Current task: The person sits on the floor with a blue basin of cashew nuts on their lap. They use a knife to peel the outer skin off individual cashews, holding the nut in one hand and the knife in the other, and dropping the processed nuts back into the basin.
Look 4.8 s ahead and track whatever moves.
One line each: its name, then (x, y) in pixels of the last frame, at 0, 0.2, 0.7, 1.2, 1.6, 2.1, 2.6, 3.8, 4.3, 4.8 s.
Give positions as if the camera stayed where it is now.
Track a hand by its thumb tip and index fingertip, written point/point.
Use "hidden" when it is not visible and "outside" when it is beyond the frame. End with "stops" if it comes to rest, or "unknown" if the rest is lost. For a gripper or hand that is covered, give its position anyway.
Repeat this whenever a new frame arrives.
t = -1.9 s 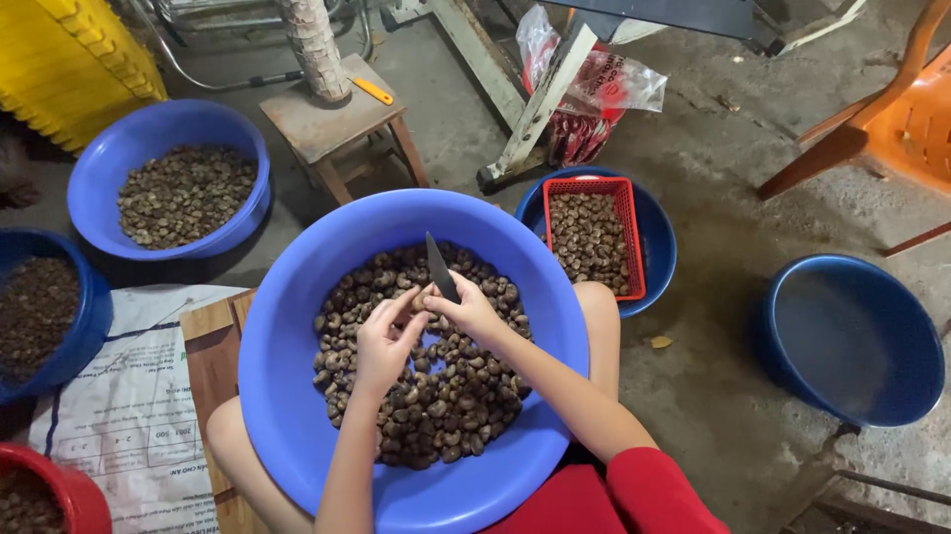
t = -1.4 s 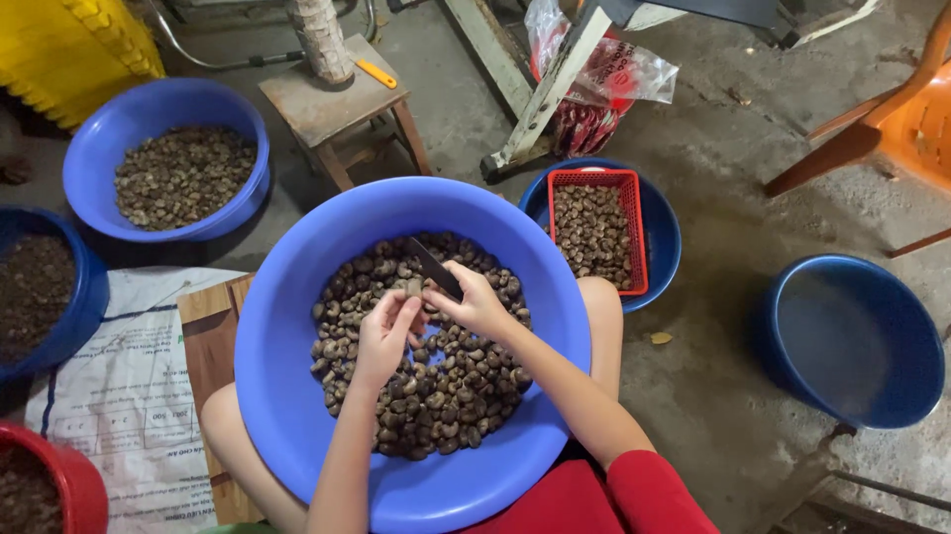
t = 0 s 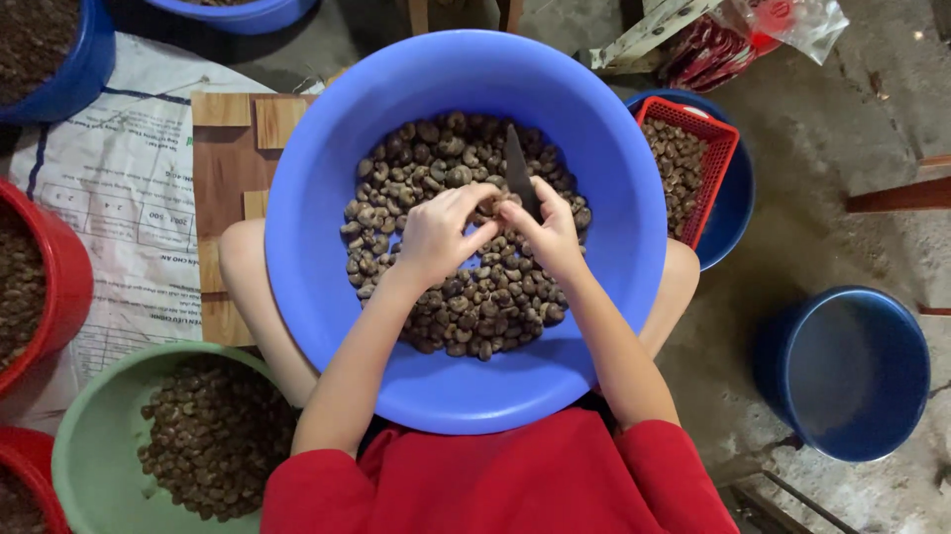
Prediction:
dark-bladed knife: (520, 174) (541, 164) (510, 190) (528, 168) (500, 182) (536, 169) (734, 154) (538, 178) (527, 197) (498, 188)
brown cashew nut: (489, 206) (509, 193) (460, 173) (496, 203) (477, 187) (506, 208) hidden hidden hidden hidden
brown cashew nut: hidden hidden hidden hidden hidden hidden hidden (508, 203) (503, 186) (480, 172)
left hand: (500, 223)/(495, 192) (499, 215)/(494, 183) (467, 184)/(460, 157) (497, 221)/(501, 191) (480, 203)/(475, 186) (507, 228)/(501, 198) (526, 304)/(504, 252) (509, 218)/(511, 194) (502, 203)/(509, 185) (476, 184)/(487, 180)
right hand: (501, 209)/(507, 200) (513, 199)/(524, 186) (506, 204)/(509, 197) (508, 205)/(511, 195) (510, 204)/(510, 195) (506, 208)/(521, 193) (708, 154)/(722, 150) (519, 208)/(521, 191) (513, 207)/(520, 185) (520, 198)/(524, 194)

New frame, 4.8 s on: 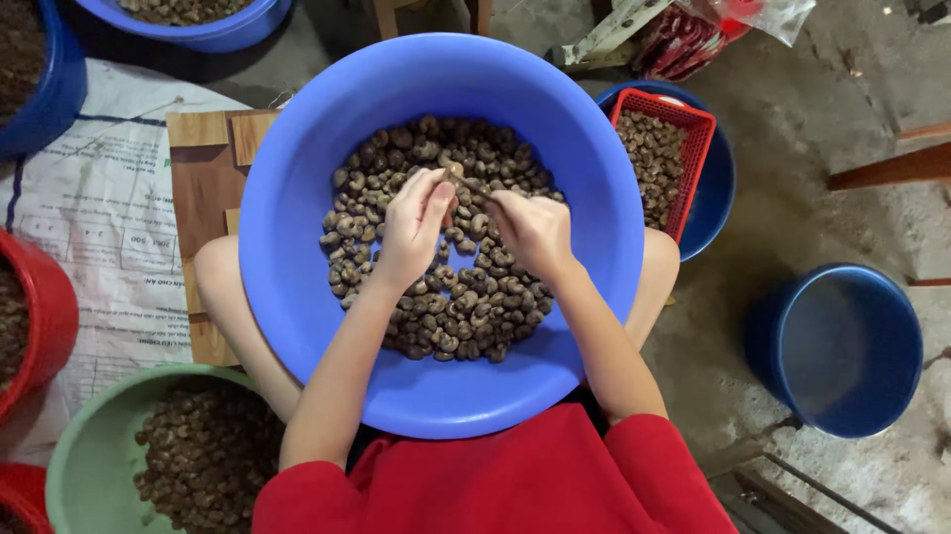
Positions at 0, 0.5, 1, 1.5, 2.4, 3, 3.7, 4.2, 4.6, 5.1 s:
dark-bladed knife: (473, 187) (506, 171) (487, 185) (487, 176) (474, 197) (496, 196) (490, 189) (514, 161) (706, 154) (598, 153)
brown cashew nut: (452, 172) (476, 192) (465, 188) (460, 197) (454, 189) (476, 221) (474, 193) (480, 199) hidden hidden
left hand: (449, 183)/(460, 180) (477, 208)/(472, 196) (469, 205)/(461, 182) (458, 208)/(453, 186) (454, 201)/(458, 200) (482, 238)/(477, 220) (469, 211)/(471, 198) (473, 214)/(471, 198) (407, 194)/(375, 169) (440, 222)/(450, 206)
right hand: (495, 196)/(498, 192) (498, 196)/(500, 198) (497, 200)/(497, 193) (494, 196)/(502, 201) (490, 209)/(496, 210) (486, 215)/(491, 204) (489, 209)/(493, 198) (500, 192)/(499, 187) (651, 141)/(662, 143) (575, 156)/(584, 160)

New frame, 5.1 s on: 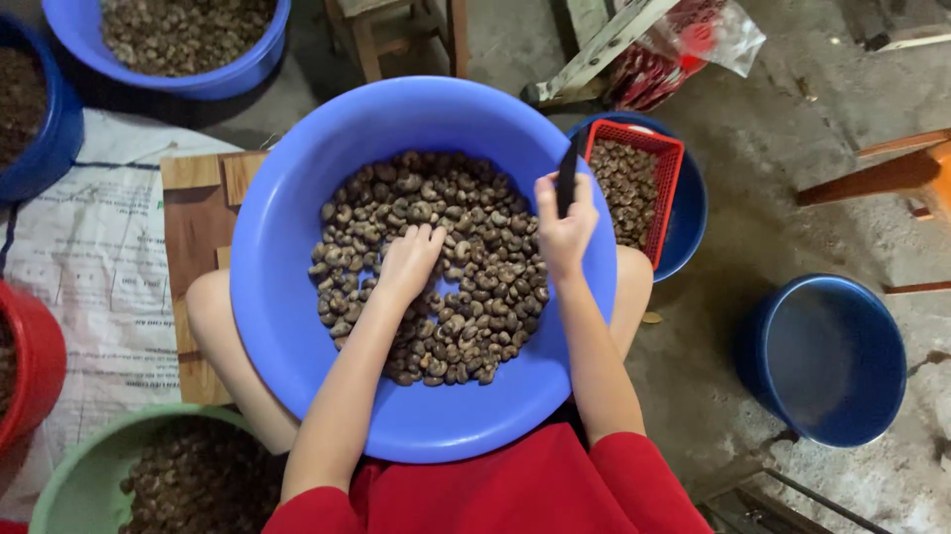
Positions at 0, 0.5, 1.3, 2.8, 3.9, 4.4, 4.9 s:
dark-bladed knife: (568, 175) (504, 196) (475, 224) (488, 200) (480, 202) (466, 221) (493, 201)
brown cashew nut: hidden hidden (455, 237) (472, 230) (464, 241) (441, 217) (470, 233)
left hand: (427, 249)/(436, 233) (452, 276)/(451, 260) (448, 239)/(455, 231) (459, 235)/(475, 248) (467, 256)/(463, 231) (446, 232)/(442, 222) (482, 253)/(476, 233)
right hand: (547, 179)/(555, 182) (494, 207)/(499, 201) (463, 245)/(465, 229) (488, 228)/(488, 215) (476, 238)/(478, 224) (477, 230)/(480, 227) (477, 236)/(483, 220)

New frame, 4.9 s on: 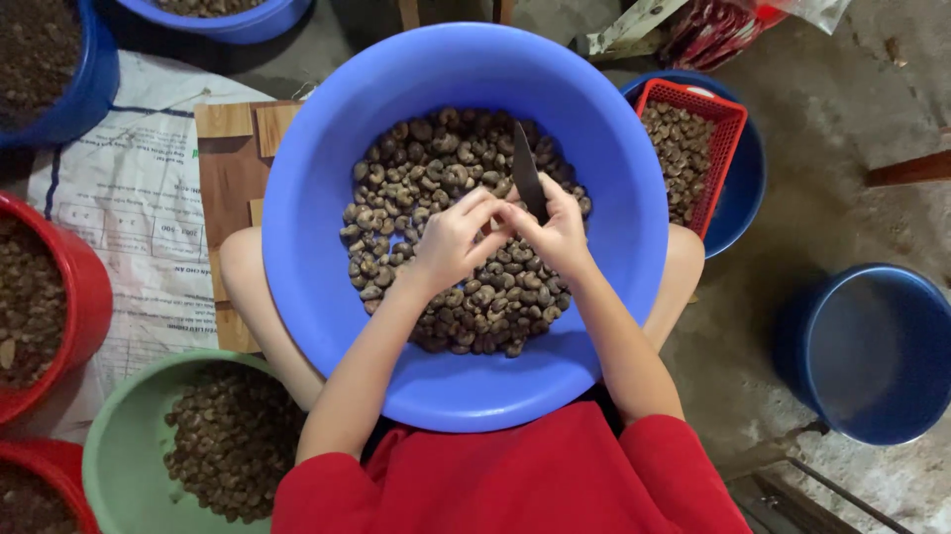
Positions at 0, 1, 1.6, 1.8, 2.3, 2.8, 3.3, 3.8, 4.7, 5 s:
dark-bladed knife: (528, 174) (509, 195) (497, 189) (496, 197) (508, 191) (524, 181) (488, 190) (497, 193) (512, 200) (499, 194)
brown cashew nut: (501, 208) (462, 208) (462, 189) (464, 192) (492, 218) (498, 209) (460, 190) (468, 195) (480, 200) (472, 195)
left hand: (512, 230)/(507, 208) (480, 202)/(483, 202) (461, 201)/(459, 185) (463, 205)/(462, 188) (491, 234)/(492, 211) (485, 225)/(493, 220) (455, 203)/(465, 209) (464, 209)/(475, 209) (480, 213)/(484, 202) (471, 207)/(477, 200)
right hand: (508, 210)/(515, 194) (497, 216)/(502, 201) (504, 205)/(514, 208) (502, 214)/(510, 214) (498, 210)/(494, 212) (511, 208)/(506, 200) (497, 212)/(505, 211) (506, 207)/(511, 205) stops

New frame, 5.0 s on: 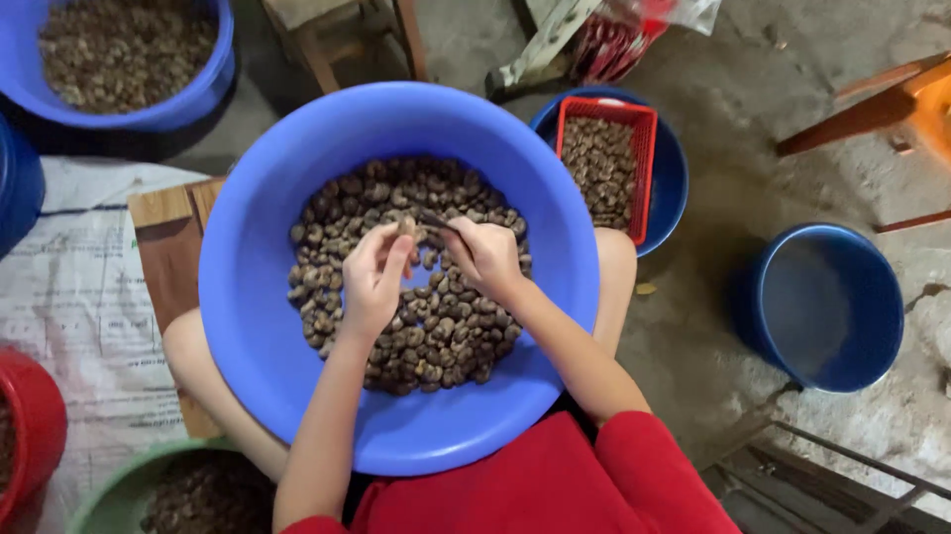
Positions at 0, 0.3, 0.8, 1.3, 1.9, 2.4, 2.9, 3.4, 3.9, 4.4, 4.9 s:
dark-bladed knife: (435, 221) (454, 200) (587, 152) (484, 178) (452, 196) (437, 223) (418, 223) (428, 220) (461, 218) (453, 207) (439, 216)
brown cashew nut: (406, 227) (429, 235) hidden hidden hidden hidden hidden hidden hidden hidden hidden
brown cashew nut: hidden hidden hidden (447, 236) (428, 219) (422, 233) (398, 224) (398, 215) (435, 233) (413, 217) (411, 225)
left hand: (406, 239)/(412, 231) (429, 251)/(425, 233) (444, 245)/(443, 219) (455, 244)/(448, 232) (424, 233)/(412, 215) (422, 232)/(435, 220) (391, 231)/(410, 236) (392, 226)/(413, 231) (435, 254)/(428, 238) (413, 233)/(404, 211) (409, 240)/(398, 219)
right hand: (445, 234)/(448, 230) (435, 240)/(440, 222) (546, 154)/(566, 149) (465, 197)/(473, 198) (439, 232)/(438, 210) (430, 237)/(440, 211) (444, 231)/(445, 226) (443, 232)/(449, 231) (453, 225)/(460, 231) (459, 218)/(464, 214) (453, 226)/(460, 229)

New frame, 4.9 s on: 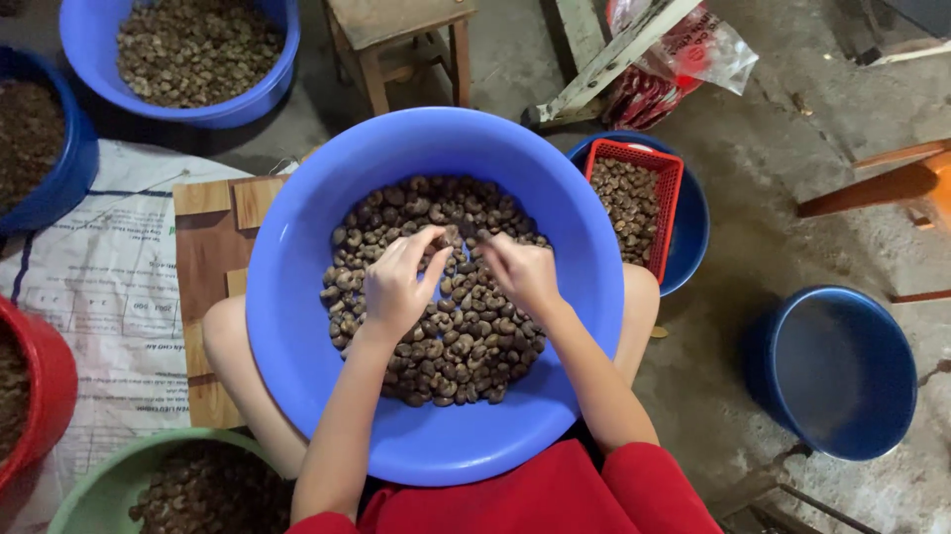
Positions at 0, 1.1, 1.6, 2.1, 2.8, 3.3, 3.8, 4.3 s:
dark-bladed knife: (473, 231) (463, 246) (453, 220) (480, 205) (567, 191) (517, 221) (485, 214) (485, 230)
brown cashew nut: hidden hidden hidden hidden hidden hidden (464, 239) (440, 228)
left hand: (447, 250)/(439, 229) (453, 257)/(441, 261) (441, 239)/(433, 255) (468, 264)/(461, 247) (516, 323)/(506, 318) (437, 243)/(431, 237) (464, 257)/(457, 236) (438, 242)/(441, 244)
right hand: (486, 242)/(491, 246) (476, 250)/(478, 245) (463, 239)/(471, 241) (464, 241)/(472, 230) (550, 197)/(565, 197) (510, 241)/(529, 232) (473, 247)/(466, 243) (479, 241)/(487, 247)

